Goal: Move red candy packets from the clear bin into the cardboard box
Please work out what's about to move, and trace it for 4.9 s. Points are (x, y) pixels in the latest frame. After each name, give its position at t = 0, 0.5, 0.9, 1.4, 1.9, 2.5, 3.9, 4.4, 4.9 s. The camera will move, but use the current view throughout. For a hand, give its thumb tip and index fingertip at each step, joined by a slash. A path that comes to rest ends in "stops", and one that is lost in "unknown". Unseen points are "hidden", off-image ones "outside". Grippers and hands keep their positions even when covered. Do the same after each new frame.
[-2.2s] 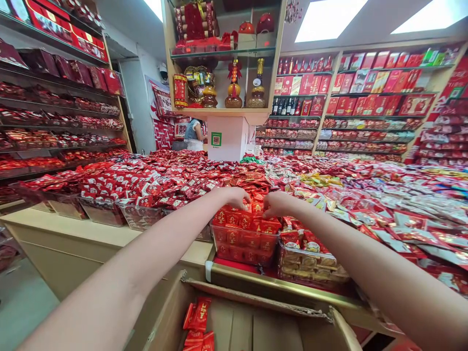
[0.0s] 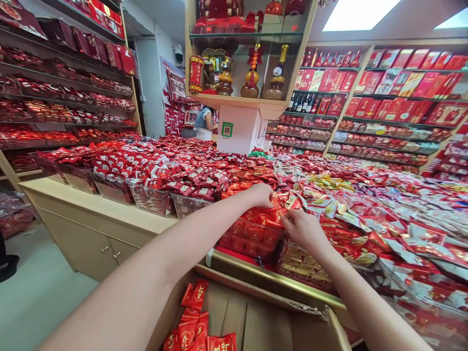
red candy packet with gold lettering: hidden hidden hidden (273, 188) (278, 182) (283, 176) hidden hidden hidden
left hand: (272, 207)/(271, 203) (274, 206)/(275, 199) (276, 205)/(283, 199) (270, 186)/(272, 180) (277, 189)/(280, 187) (285, 178)/(283, 171) (241, 187)/(239, 190) (237, 189)/(240, 188) (221, 240)/(228, 235)
right hand: (285, 216)/(286, 226) (286, 220)/(284, 222) (287, 218)/(284, 221) (288, 214)/(287, 217) (288, 220)/(285, 221) (278, 185)/(285, 194) (276, 249)/(271, 255) unknown

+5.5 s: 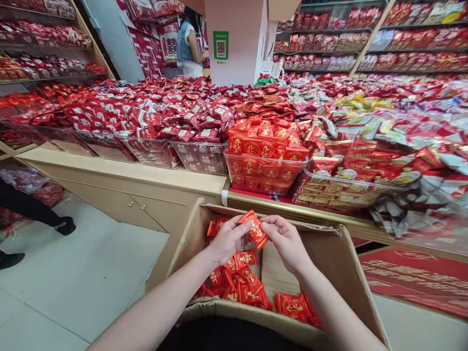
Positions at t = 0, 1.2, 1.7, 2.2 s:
left hand: (252, 223)/(256, 219) (248, 231)/(243, 232) unknown

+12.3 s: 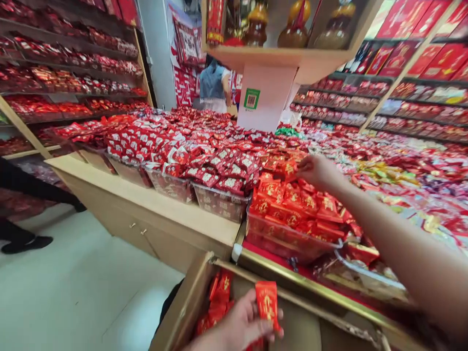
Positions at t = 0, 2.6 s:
small bunch of red candy packets: (267, 305) (252, 282)
left hand: (271, 320)/(274, 303) (252, 300)/(253, 274)
right hand: (298, 175)/(298, 171) (288, 171)/(289, 173)

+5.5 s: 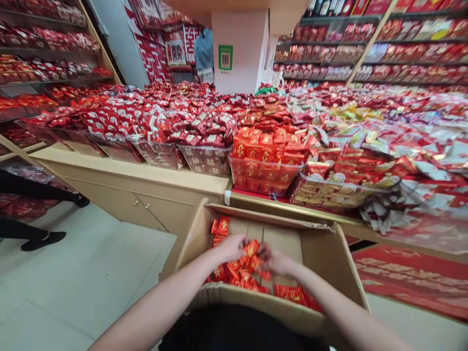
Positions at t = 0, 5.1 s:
small stack of red candy packets: (253, 253) (244, 230)
left hand: (243, 252)/(248, 244) (251, 235)/(248, 222)
right hand: (258, 271)/(258, 255) (258, 120)/(257, 118)

